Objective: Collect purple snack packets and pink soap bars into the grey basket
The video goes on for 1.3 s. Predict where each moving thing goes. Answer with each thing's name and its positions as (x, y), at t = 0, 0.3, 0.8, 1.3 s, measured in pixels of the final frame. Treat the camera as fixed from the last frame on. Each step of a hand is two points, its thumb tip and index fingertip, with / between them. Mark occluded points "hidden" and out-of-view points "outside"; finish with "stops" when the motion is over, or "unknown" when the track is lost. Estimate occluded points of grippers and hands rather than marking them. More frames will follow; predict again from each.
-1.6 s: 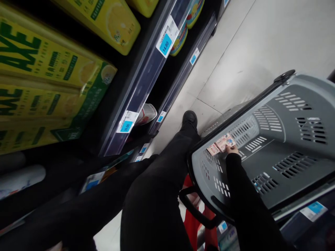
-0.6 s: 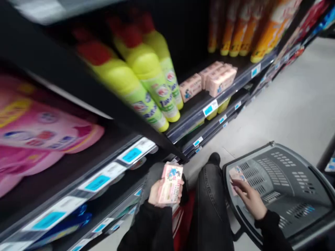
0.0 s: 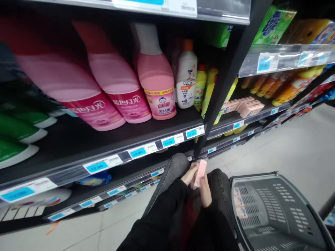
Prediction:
left hand: (200, 165)/(201, 165) (203, 170)/(202, 166) (202, 170)/(201, 166) (196, 161)/(204, 173)
right hand: (203, 175)/(201, 168) (207, 177)/(201, 172) (210, 174)/(201, 170) (208, 177)/(201, 173)

